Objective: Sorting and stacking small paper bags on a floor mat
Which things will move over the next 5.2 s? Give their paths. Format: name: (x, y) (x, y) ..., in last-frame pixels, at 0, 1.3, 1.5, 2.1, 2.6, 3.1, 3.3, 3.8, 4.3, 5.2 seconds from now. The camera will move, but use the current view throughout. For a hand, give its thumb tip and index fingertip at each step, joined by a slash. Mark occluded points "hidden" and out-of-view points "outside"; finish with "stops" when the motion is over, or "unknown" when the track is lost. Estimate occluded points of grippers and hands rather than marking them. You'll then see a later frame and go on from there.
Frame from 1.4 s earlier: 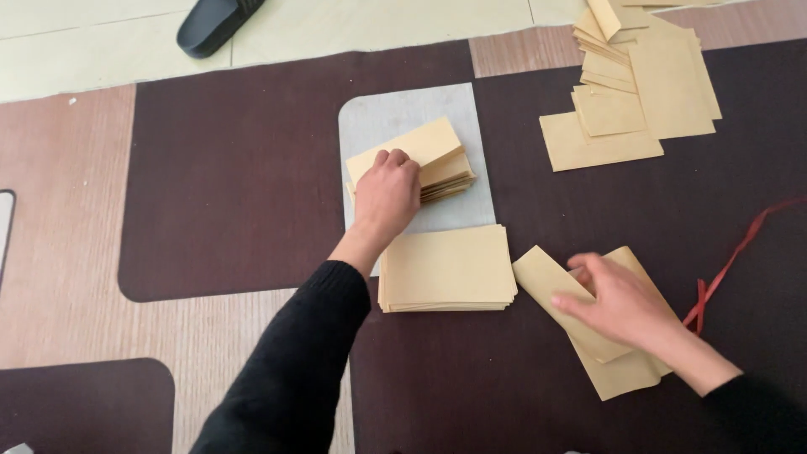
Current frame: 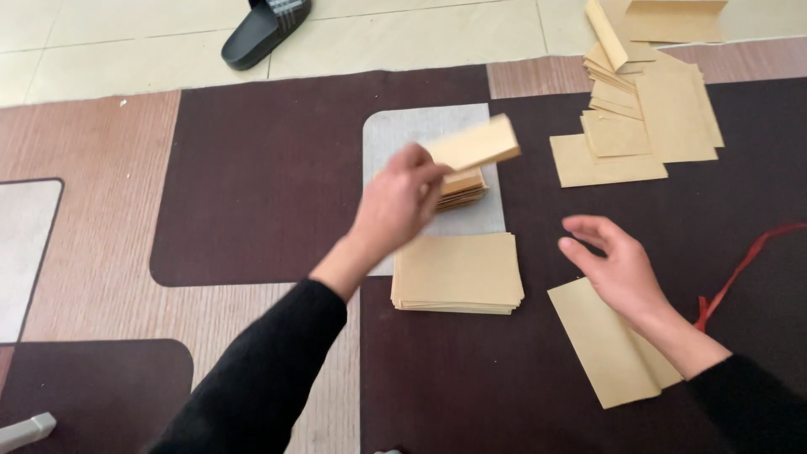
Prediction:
folded brown paper bag: (467, 146) (428, 176) (414, 199) (414, 199) (414, 199) hidden hidden hidden hidden hidden
folded brown paper bag: (656, 362) (603, 292) (590, 315) (525, 283) (440, 160) (420, 168) (416, 167) (417, 170) (417, 170) hidden
folded brown paper bag: (599, 340) (599, 340) (599, 340) (599, 340) (599, 340) (615, 309) (612, 308) (575, 232) (514, 175) (432, 162)
left hand: (436, 184)/(444, 176) (399, 201)/(401, 169) (410, 199)/(415, 165) (504, 265)/(516, 245) (415, 169)/(421, 161) (420, 206)/(412, 197) (407, 202)/(410, 193) (542, 220)/(546, 203) (484, 209)/(493, 200) (432, 198)/(429, 193)
right hand: (564, 246)/(570, 223) (576, 313)/(608, 291) (583, 304)/(601, 288) (523, 293)/(536, 261) (562, 238)/(578, 198) (609, 298)/(654, 268) (614, 297)/(637, 277) (607, 215)/(606, 203) (529, 194)/(535, 180) (583, 225)/(568, 221)

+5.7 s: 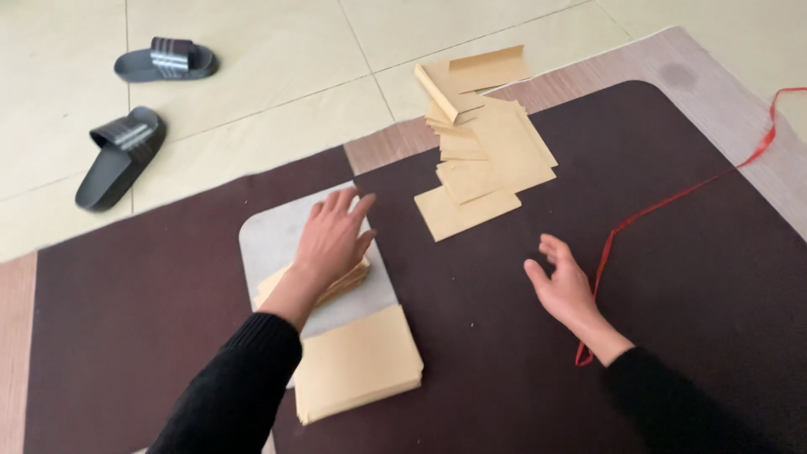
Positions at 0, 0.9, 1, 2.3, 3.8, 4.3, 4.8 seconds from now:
loose pile of brown paper bags: (485, 151) (485, 151) (490, 138) (517, 188) (490, 405) stops
flat brown paper bag: hidden hidden hidden hidden (438, 429) (363, 381) (360, 378)
left hand: (370, 235)/(370, 197) (453, 96)/(463, 75) (470, 85)/(467, 62) (495, 157)/(472, 148) (410, 381)/(397, 382) (334, 370)/(320, 381) (334, 376)/(315, 396)
right hand: (529, 265)/(546, 239) (512, 221)/(541, 179) (512, 224)/(541, 180) (527, 211)/(545, 185) (462, 369)/(471, 363) (425, 345)/(440, 352) (421, 351)/(449, 360)

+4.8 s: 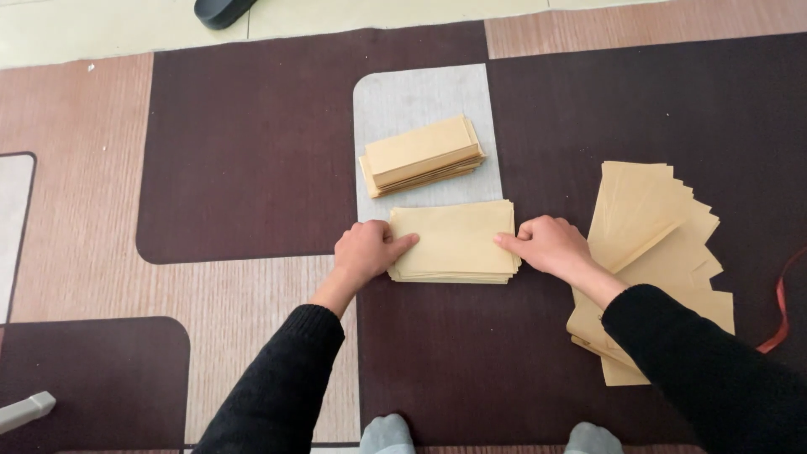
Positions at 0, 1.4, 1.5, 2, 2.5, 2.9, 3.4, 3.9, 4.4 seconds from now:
flat brown paper bag: (454, 238) (466, 269) (466, 269) hidden hidden hidden hidden hidden hidden
flat brown paper bag: (656, 271) (619, 282) (585, 275) (468, 225) (457, 234) stops
folded brown paper bag: hidden hidden hidden (633, 235) (633, 235) (633, 235) (633, 235) (596, 250) (542, 174)
left hand: (413, 241)/(388, 254) (503, 242)/(496, 218) (535, 273)/(522, 218) (417, 218)/(399, 232) (415, 231)/(390, 243) (410, 225)/(381, 235) (459, 208)/(433, 222) (445, 232)/(422, 243) (541, 238)/(541, 190)
right hand: (500, 242)/(523, 260) (653, 298)/(657, 292) (606, 294)/(606, 286) (522, 219)/(530, 228) (500, 233)/(521, 245) (521, 204)/(536, 225) (631, 327)/(636, 315) (609, 252)/(609, 246) (544, 190)/(552, 185)

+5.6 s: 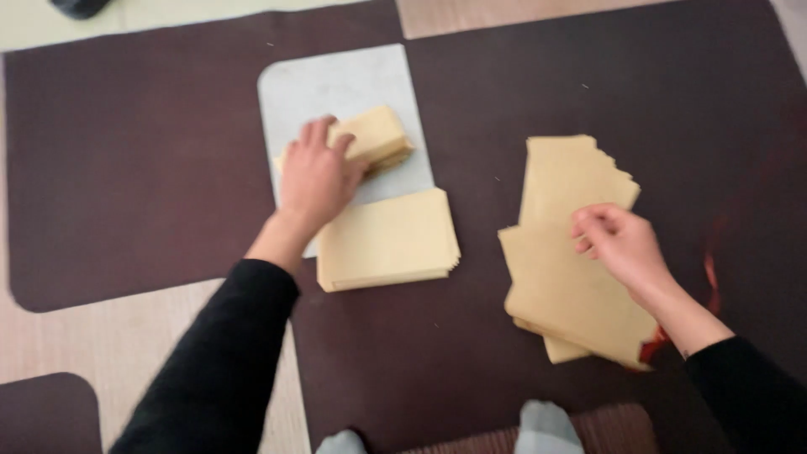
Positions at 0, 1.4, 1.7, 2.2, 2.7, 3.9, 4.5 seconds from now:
folded brown paper bag: (359, 135) (274, 222) (274, 222) (274, 222) (274, 222) (274, 222) hidden
folded brown paper bag: hidden (504, 225) (470, 224) (403, 207) (413, 205) (408, 185) (343, 145)
left hand: (359, 162)/(348, 135) (446, 252)/(466, 226) (428, 253)/(441, 228) (398, 230)/(385, 242) (400, 235)/(386, 243) (411, 228)/(402, 233) (338, 152)/(340, 138)
right hand: (584, 220)/(575, 224) (686, 172)/(581, 174) (565, 174)/(510, 179) (496, 182)/(467, 169) (483, 190)/(475, 169) (501, 167)/(490, 162) (575, 172)/(563, 175)

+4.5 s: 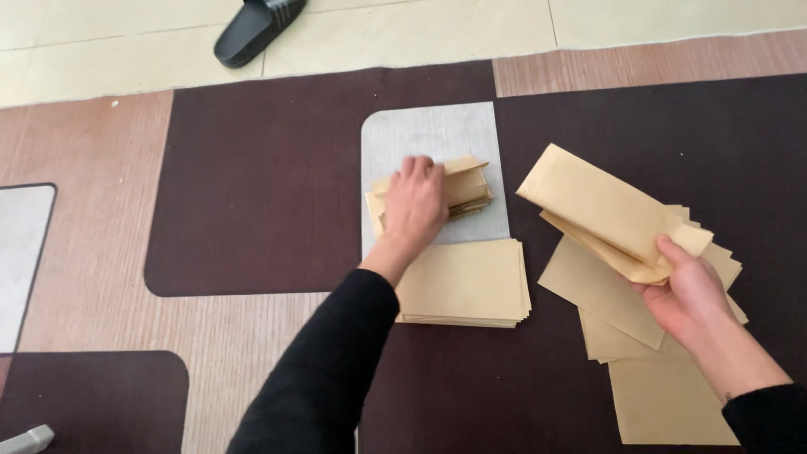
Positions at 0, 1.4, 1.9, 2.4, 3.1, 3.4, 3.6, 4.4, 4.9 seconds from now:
folded brown paper bag: (441, 180) (427, 192) (427, 192) (427, 192) hidden hidden hidden hidden hidden
folded brown paper bag: (593, 208) (539, 239) (614, 205) (599, 171) (442, 182) (441, 185) (441, 185) (441, 185) hidden
folded brown paper bag: hidden hidden hidden (534, 242) (559, 231) (549, 223) (542, 211) (468, 156) (427, 172)
folded brown paper bag: hidden hidden hidden hidden hidden hidden hidden (505, 204) (501, 223)
folded brown paper bag: hidden hidden hidden hidden (648, 210) (638, 194) (636, 189) (614, 220) (611, 226)
left hand: (433, 186)/(437, 175) (512, 246)/(505, 240) (542, 213)/(538, 209) (510, 190)/(515, 190) (438, 223)/(426, 210) (485, 199)/(484, 177) (537, 248)/(531, 241) (426, 173)/(445, 157) (443, 200)/(430, 208)
right hand: (666, 239)/(652, 240) (598, 241)/(558, 216) (550, 256)/(562, 182) (560, 237)/(565, 222) (605, 246)/(597, 241) (590, 236)/(576, 230) (594, 229)/(570, 223) (654, 231)/(609, 232) (634, 234)/(597, 239)

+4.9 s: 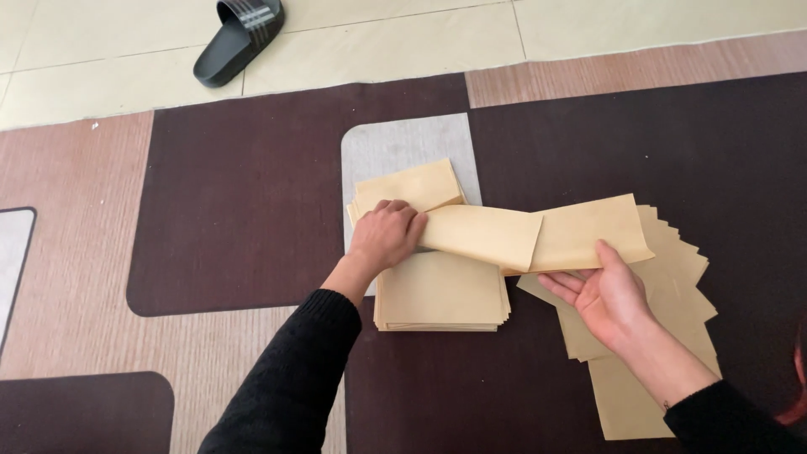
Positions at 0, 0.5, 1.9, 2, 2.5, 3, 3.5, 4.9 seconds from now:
folded brown paper bag: (479, 236) (474, 243) (412, 193) (415, 191) (401, 207) (401, 207) hidden hidden
folded brown paper bag: (586, 235) (566, 241) (555, 238) (551, 240) (500, 234) (483, 218) (405, 184) (430, 196)
folded brown paper bag: hidden hidden hidden hidden hidden (517, 257) (548, 260) (404, 160)
left hand: (423, 216)/(412, 224) (448, 231)/(433, 206) (428, 224)/(410, 216) (432, 221)/(411, 210) (488, 281)/(484, 281) (462, 238)/(467, 239) (401, 208)/(400, 213) (407, 188)/(410, 181)
right hand: (608, 242)/(575, 248) (567, 250)/(561, 256) (574, 251)/(556, 253) (570, 252)/(559, 255) (499, 258)/(488, 248) (541, 256)/(530, 258) (567, 262)/(549, 263) (544, 260)/(524, 252)

